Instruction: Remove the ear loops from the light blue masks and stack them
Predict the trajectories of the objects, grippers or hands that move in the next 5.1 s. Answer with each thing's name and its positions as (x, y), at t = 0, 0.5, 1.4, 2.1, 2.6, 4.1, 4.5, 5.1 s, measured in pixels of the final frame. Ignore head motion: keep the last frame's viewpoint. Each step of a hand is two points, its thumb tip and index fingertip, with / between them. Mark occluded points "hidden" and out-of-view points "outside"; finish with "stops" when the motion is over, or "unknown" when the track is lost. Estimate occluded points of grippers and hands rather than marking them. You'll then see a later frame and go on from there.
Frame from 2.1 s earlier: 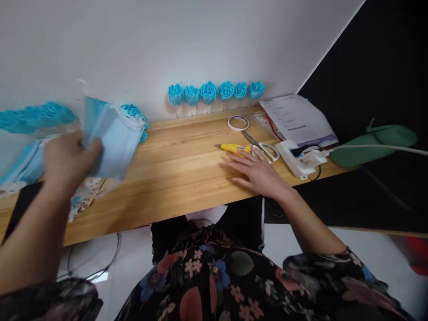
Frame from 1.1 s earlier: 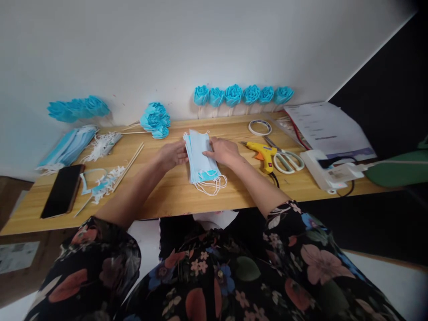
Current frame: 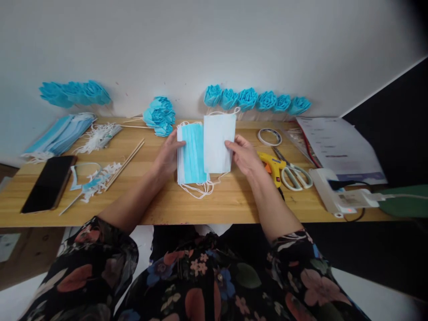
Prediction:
stack of light blue masks: (191, 153) (177, 143) (202, 149) (202, 149) (185, 137) (176, 131) (203, 156) (195, 146)
light blue face mask: (219, 143) (229, 177) stops
light blue face mask: hidden hidden hidden hidden (239, 129) (232, 144) (210, 153) (229, 138)
left hand: (189, 142)/(186, 128) (172, 129)/(170, 114) (205, 153)/(208, 144) (198, 146)/(201, 145) (174, 132)/(181, 132) (164, 125)/(175, 124) (195, 144)/(206, 145) (186, 139)/(196, 138)
right hand: (224, 142)/(227, 141) (222, 144)/(226, 128) (215, 154)/(201, 137) (215, 147)/(227, 155) (244, 130)/(247, 118) (235, 136)/(233, 132) (210, 150)/(224, 156) (236, 135)/(239, 145)

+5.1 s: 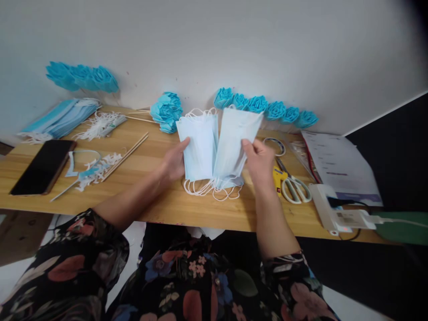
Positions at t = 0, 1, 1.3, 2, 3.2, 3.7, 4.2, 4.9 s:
stack of light blue masks: (199, 146) (206, 154) (208, 153) (195, 139) (72, 113) (65, 113) (64, 110) hidden
light blue face mask: (235, 143) (210, 154) (211, 153) (251, 144) hidden hidden hidden hidden
light blue face masks with white loops: hidden hidden hidden hidden (231, 164) (231, 164) (232, 162) (235, 144)
left hand: (191, 138)/(201, 139) (198, 143)/(207, 141) (199, 142)/(208, 139) (181, 127)/(191, 128) (62, 113)/(61, 103) (53, 112)/(53, 112) (88, 127)/(67, 118) (169, 139)/(172, 129)
right hand: (243, 140)/(244, 151) (219, 152)/(226, 157) (217, 153)/(228, 160) (259, 142)/(257, 134) (239, 153)/(235, 145) (239, 152)/(237, 146) (240, 152)/(237, 146) (242, 135)/(238, 126)

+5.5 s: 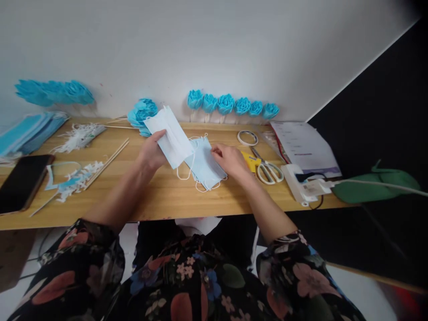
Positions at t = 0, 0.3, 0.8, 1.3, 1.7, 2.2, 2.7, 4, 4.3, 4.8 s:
light blue face masks with white loops: (170, 137) (175, 147) (193, 155) (197, 154) (197, 166) (201, 164) (205, 164) (187, 147) (173, 133) (157, 126)
light blue face mask: (205, 163) (207, 162) (198, 145) hidden hidden hidden hidden hidden hidden hidden
left hand: (167, 129)/(178, 126) (173, 136)/(181, 135) (192, 149)/(197, 145) (184, 140)/(187, 137) (179, 133)/(180, 138) (170, 130)/(171, 141) (186, 148)/(183, 150) (187, 141)/(190, 141) (170, 126)/(174, 127) (155, 120)/(158, 118)
right hand: (214, 150)/(211, 150) (207, 155)/(210, 155) (204, 137)/(203, 128) (199, 146)/(197, 138) (194, 159)/(190, 150) (200, 155)/(194, 146) (197, 157)/(191, 147) (196, 144)/(193, 142) (195, 150)/(196, 152) (199, 150)/(195, 144)

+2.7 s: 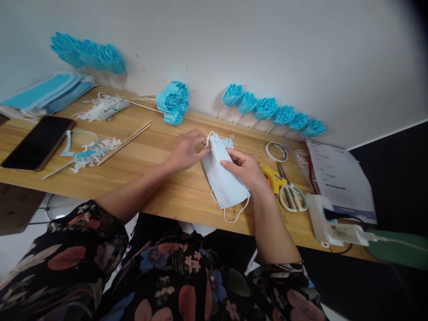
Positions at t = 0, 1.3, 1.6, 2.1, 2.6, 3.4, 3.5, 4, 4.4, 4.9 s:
light blue face masks with white loops: (225, 172) (211, 149) (200, 130) (186, 118) (184, 124) (193, 135) (195, 142) (189, 132) (204, 151) (210, 152)
light blue face mask: hidden hidden (227, 165) (227, 165) (227, 165) (227, 165) (227, 165) (226, 161) (251, 141) (208, 152)
left hand: (209, 149)/(206, 150) (215, 143)/(216, 142) (200, 123)/(202, 123) (185, 111)/(187, 109) (187, 119)/(190, 116) (195, 128)/(201, 124) (195, 131)/(203, 129) (190, 129)/(200, 125) (201, 140)/(209, 137) (201, 125)/(218, 133)
right hand: (219, 163)/(215, 150) (224, 150)/(217, 144) (220, 155)/(219, 156) (223, 156)/(220, 147) (243, 148)/(240, 146) (242, 150)/(239, 148) (244, 148)/(242, 146) (239, 153)/(236, 151) (263, 133)/(263, 122) (220, 143)/(222, 130)

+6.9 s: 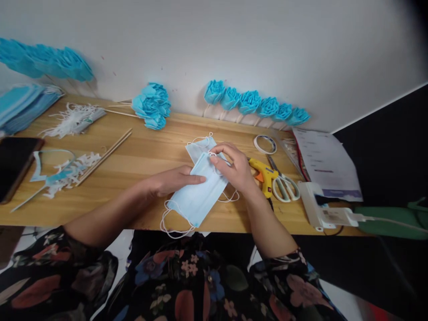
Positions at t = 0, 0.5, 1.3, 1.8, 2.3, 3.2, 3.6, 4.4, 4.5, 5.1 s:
light blue face mask: (204, 152) (204, 152) (204, 152) (204, 152) (204, 152) (225, 181) (191, 166) (192, 152) (187, 143) hidden
light blue face masks with white loops: (199, 189) (200, 194) (161, 127) (161, 130) (160, 130) (167, 125) (180, 134) (192, 152) (186, 143) (178, 137)
left hand: (208, 180)/(209, 185) (208, 184)/(207, 189) (158, 121)/(165, 117) (159, 124)/(160, 118) (158, 123)/(164, 120) (166, 118)/(175, 114) (180, 126)/(194, 129) (191, 144)/(196, 140) (185, 140)/(188, 133) (175, 130)/(184, 126)
right hand: (210, 157)/(211, 159) (222, 147)/(222, 159) (225, 146)/(223, 145) (225, 152)/(224, 151) (217, 145)/(207, 142) (252, 119)/(251, 116) (194, 108)/(189, 112) (192, 80)/(188, 79) (197, 88)/(192, 81) (200, 145)/(202, 154)

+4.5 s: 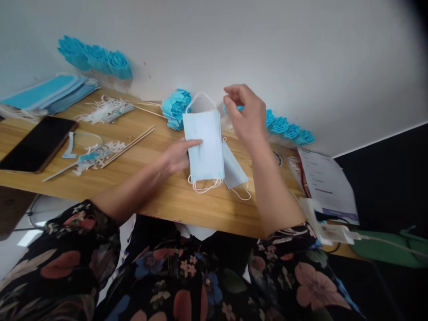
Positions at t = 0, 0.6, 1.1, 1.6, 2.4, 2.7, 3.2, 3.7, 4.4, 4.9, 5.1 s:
light blue face mask: (233, 168) (233, 168) (233, 168) (233, 168) (230, 163) (237, 150) (213, 159) hidden hidden hidden hidden
light blue face masks with white loops: (204, 145) (199, 139) (197, 134) (183, 123) (194, 145) (196, 146) (209, 160) (212, 160) (188, 128) (193, 135) (193, 135)
left hand: (204, 142)/(206, 137) (197, 133)/(205, 130) (197, 132)/(202, 128) (184, 121)/(184, 113) (194, 141)/(199, 135) (195, 138)/(200, 135) (208, 146)/(221, 150) (206, 136)/(221, 140) (187, 120)/(191, 117) (192, 129)/(196, 123) (194, 130)/(197, 125)
right hand: (225, 101)/(220, 94) (218, 149)/(217, 157) (209, 167)/(212, 164) (213, 167)/(209, 160) (233, 153)/(232, 155) (248, 141)/(251, 128) (218, 154)/(224, 136) (222, 153)/(228, 135) (211, 163)/(216, 143) (211, 161)/(209, 149) (211, 163)/(209, 147)

